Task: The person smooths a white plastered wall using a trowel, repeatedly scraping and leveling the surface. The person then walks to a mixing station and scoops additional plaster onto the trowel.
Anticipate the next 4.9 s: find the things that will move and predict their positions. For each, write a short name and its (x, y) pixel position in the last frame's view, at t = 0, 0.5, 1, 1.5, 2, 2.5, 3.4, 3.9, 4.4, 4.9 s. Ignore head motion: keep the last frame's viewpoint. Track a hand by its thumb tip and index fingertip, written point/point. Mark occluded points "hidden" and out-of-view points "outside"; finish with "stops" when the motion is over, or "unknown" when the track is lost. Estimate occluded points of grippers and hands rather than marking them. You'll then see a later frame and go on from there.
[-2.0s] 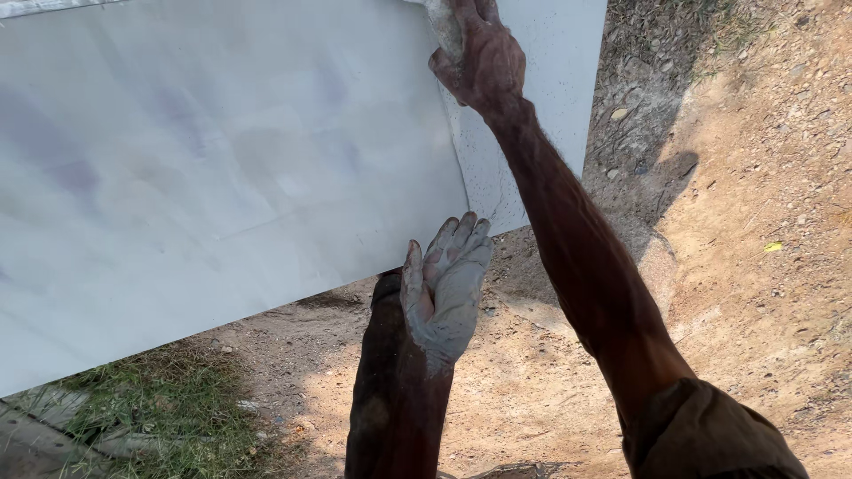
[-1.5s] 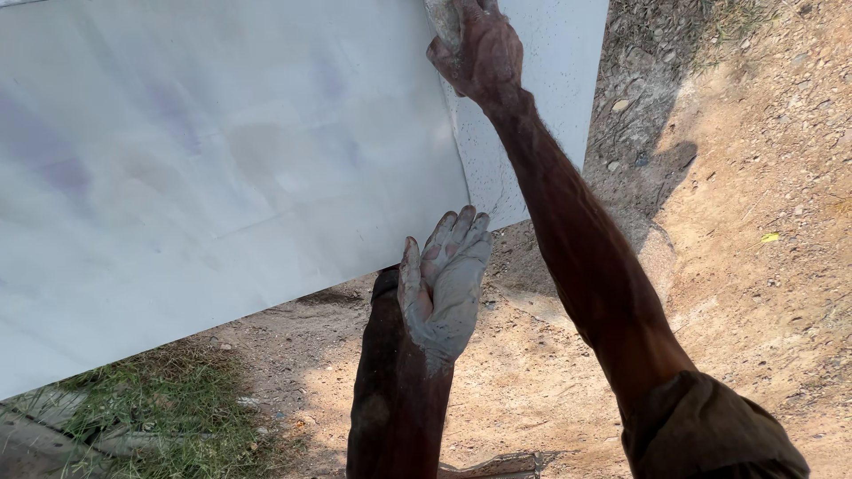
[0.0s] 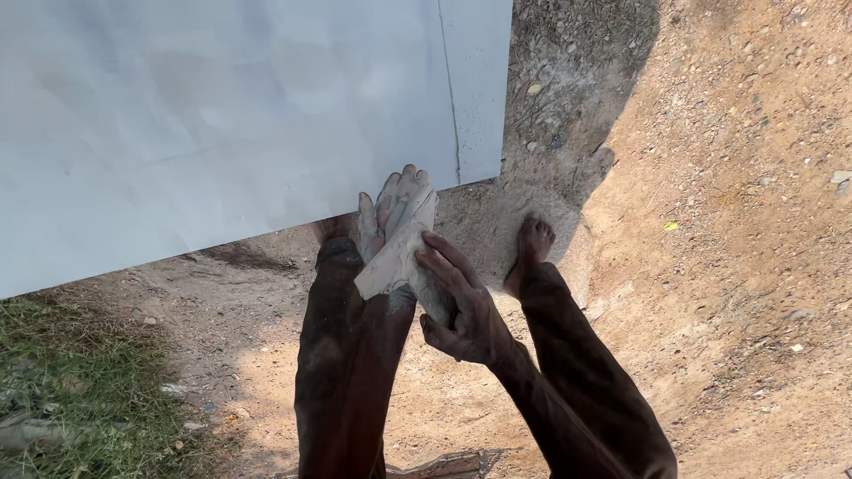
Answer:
metal plastering trowel: (410, 259) (490, 53) outside (475, 21) (472, 54) (508, 193) (456, 157) outside (435, 124) (459, 238)
left hand: (359, 191)/(400, 166) (338, 141)/(393, 136) (329, 133)/(380, 130) (327, 130)/(380, 125) (316, 127)/(371, 124) (366, 175)/(401, 170) (311, 175)/(372, 149) (295, 152)/(357, 135) (280, 144)/(345, 128) (297, 183)/(355, 169)
right hand: (431, 313)/(428, 252) (486, 96)/(502, 47) outside outside (472, 100)/(482, 50) (521, 227)/(517, 201) (455, 193)/(461, 152) outside (407, 40)/outside (457, 280)/(461, 251)

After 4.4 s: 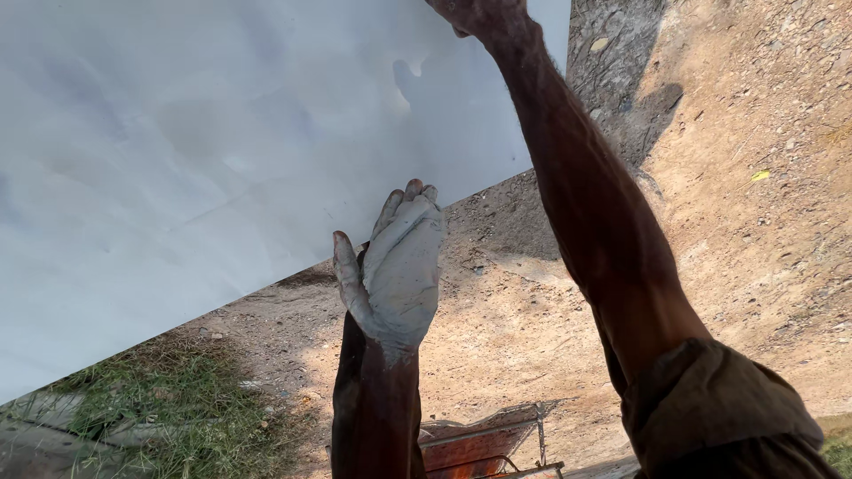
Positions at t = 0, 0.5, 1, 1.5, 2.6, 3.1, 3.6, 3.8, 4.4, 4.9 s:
metal plastering trowel: (492, 140) (529, 263) outside hidden outside outside outside outside outside outside
left hand: (331, 238)/(399, 191) (357, 274)/(416, 233) outside unknown
right hand: (446, 38)/outside (532, 313)/(532, 276) outside unknown

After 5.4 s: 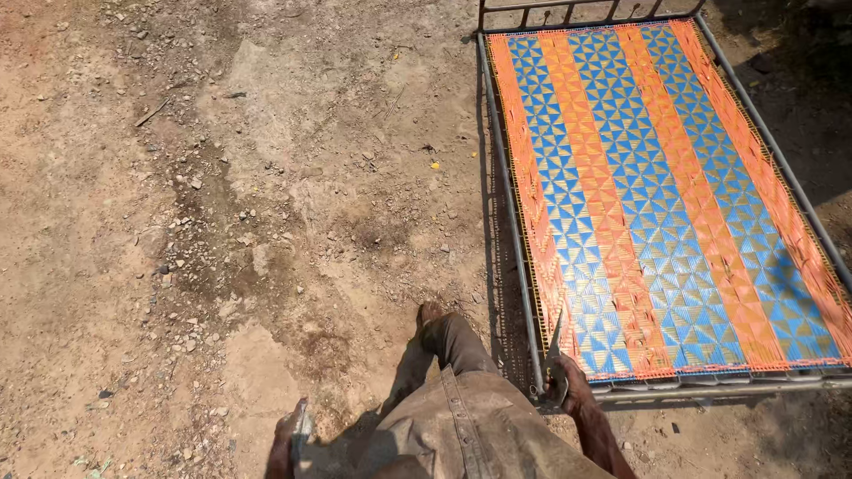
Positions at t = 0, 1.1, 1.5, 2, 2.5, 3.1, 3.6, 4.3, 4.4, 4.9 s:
metal plastering trowel: (555, 357) outside outside outside outside outside outside outside outside outside
left hand: (317, 383)/(319, 410) outside outside outside outside outside outside outside outside outside
right hand: (557, 356)/(551, 357) outside outside outside outside outside outside outside outside outside

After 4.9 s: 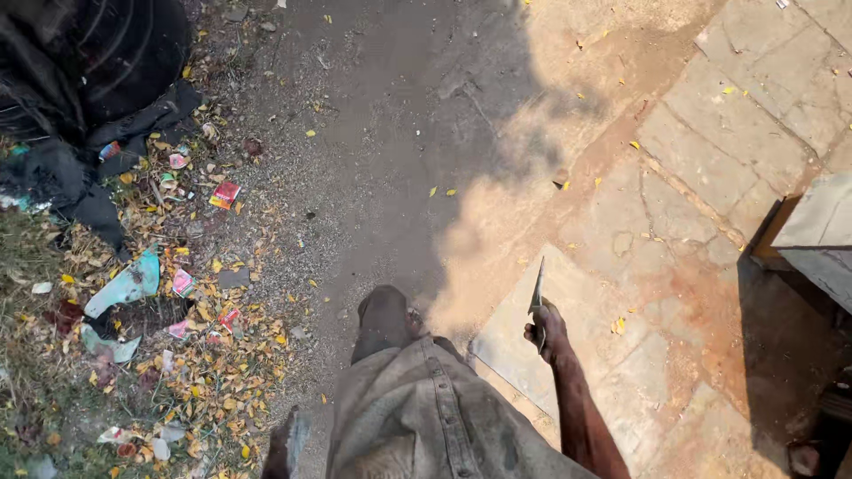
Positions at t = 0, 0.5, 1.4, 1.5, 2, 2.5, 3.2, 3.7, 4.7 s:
metal plastering trowel: (538, 298) (597, 162) outside outside outside outside outside outside outside
left hand: (306, 390)/(303, 405) (388, 67)/(383, 96) outside outside outside outside outside outside outside
right hand: (537, 305)/(535, 293) (591, 155)/(579, 163) outside outside outside outside outside outside outside

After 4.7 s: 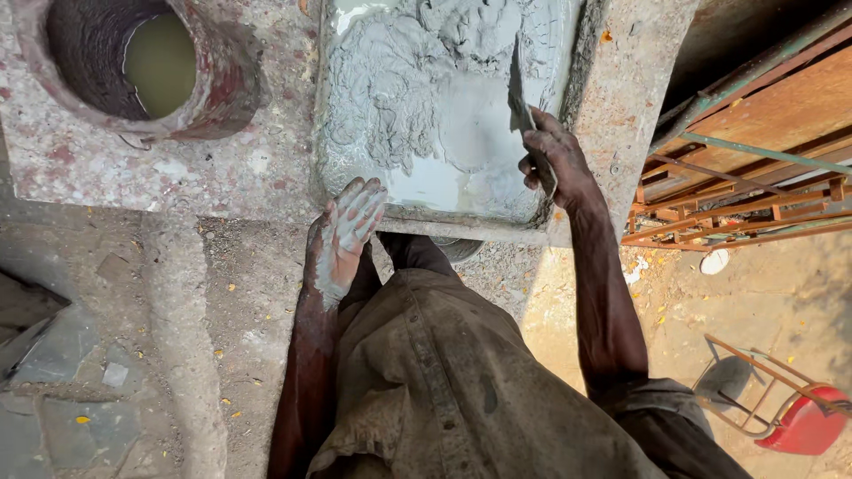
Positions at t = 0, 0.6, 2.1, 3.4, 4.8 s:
metal plastering trowel: (523, 113) (513, 135) (479, 165) (483, 166) (477, 198)
left hand: (329, 211)/(357, 184) (338, 239)/(353, 201) (323, 229)/(348, 195) (318, 216)/(343, 186) (295, 198)/(326, 179)
right hand: (530, 137)/(527, 115) (512, 159)/(524, 133) (474, 210)/(486, 162) (488, 203)/(492, 157) (502, 190)/(469, 190)

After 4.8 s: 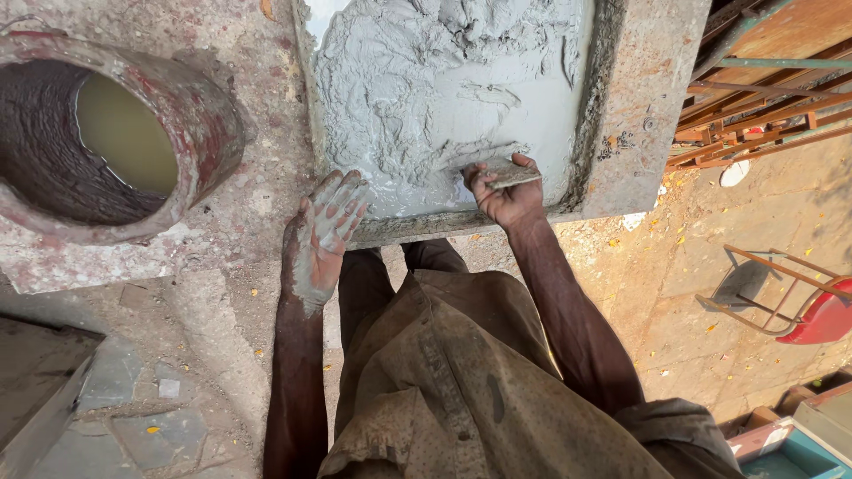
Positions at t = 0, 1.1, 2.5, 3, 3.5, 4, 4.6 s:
metal plastering trowel: (490, 166) (520, 69) (509, 126) (519, 148) (523, 103) (530, 125) (467, 145)
left hand: (307, 217)/(331, 184) (338, 217)/(364, 190) (347, 212)/(369, 179) (342, 223)/(363, 189) (354, 218)/(368, 184) (372, 175)/(385, 145) (426, 86)/(453, 78)
right hand: (516, 154)/(480, 158) (510, 139)/(528, 84) (520, 176)/(525, 122) (528, 180)/(529, 126) (522, 166)/(530, 105) (537, 175)/(541, 126) (460, 212)/(478, 150)

